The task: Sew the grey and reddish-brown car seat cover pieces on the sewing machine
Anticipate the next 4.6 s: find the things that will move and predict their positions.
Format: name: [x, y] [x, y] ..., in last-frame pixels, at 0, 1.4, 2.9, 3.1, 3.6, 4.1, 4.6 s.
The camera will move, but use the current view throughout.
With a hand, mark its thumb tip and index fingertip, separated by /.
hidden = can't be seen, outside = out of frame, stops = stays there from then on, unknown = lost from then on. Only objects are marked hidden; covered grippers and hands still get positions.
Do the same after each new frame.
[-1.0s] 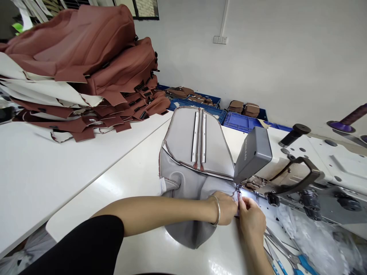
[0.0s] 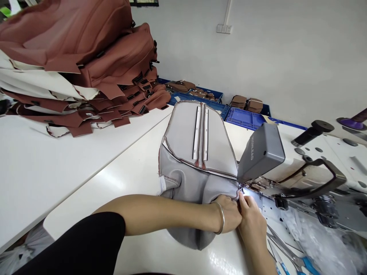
left hand: [235, 219]/[233, 217] [239, 218]/[234, 218] [237, 207]/[242, 194] [235, 201]/[241, 188] [232, 200]/[232, 197] [234, 201]/[232, 199] [234, 211]/[233, 208]
right hand: [241, 207]/[238, 194] [241, 204]/[237, 206] [241, 204]/[237, 203] [241, 204]/[237, 203] [242, 205]/[236, 203] [243, 202]/[243, 203] [244, 203]/[240, 204]

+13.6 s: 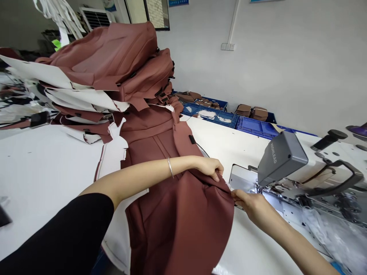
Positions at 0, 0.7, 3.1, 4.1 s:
reddish-brown seat cover with white flaps: [169, 187] [171, 187] [207, 170] [207, 171]
left hand: [217, 182]/[218, 179] [219, 180]/[220, 175] [261, 182]/[261, 183] [257, 186]/[257, 188]
right hand: [239, 198]/[232, 201] [229, 205]/[225, 198] [256, 230]/[250, 217] [274, 221]/[261, 217]

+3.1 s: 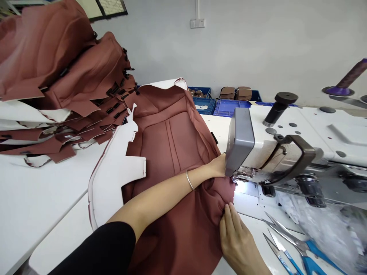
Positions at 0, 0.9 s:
left hand: [234, 171]/[235, 172] [227, 178]/[228, 179]
right hand: [226, 229]/[220, 216] [246, 213]/[234, 212]

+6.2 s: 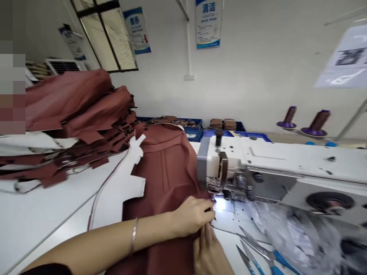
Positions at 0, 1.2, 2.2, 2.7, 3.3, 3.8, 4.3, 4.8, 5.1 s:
small black plastic clip: [208, 209] hidden hidden [213, 207] [212, 209] [213, 206] stops
left hand: [211, 217]/[213, 216] [210, 205]/[208, 206] [204, 214]/[205, 215] [214, 210]/[211, 209] [213, 217]/[211, 216] [212, 214]/[207, 215] [212, 212]/[207, 212] [210, 211]/[205, 213] [208, 210]/[204, 213]

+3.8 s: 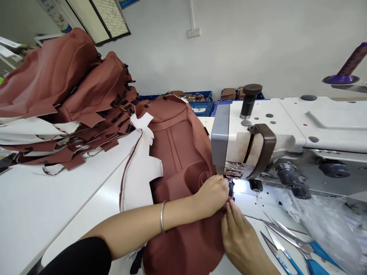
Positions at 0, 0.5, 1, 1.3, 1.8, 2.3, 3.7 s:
left hand: [229, 197]/[224, 198] [229, 196]/[223, 194] [227, 194]/[221, 196] [224, 193]/[220, 195] [226, 190]/[220, 193] [227, 183]/[222, 185] [229, 200]/[227, 194]
right hand: [227, 226]/[223, 212] [228, 222]/[223, 211] [227, 224]/[223, 210] [226, 227]/[222, 213] [226, 227]/[222, 213] [228, 215]/[223, 201] [229, 228]/[222, 210]

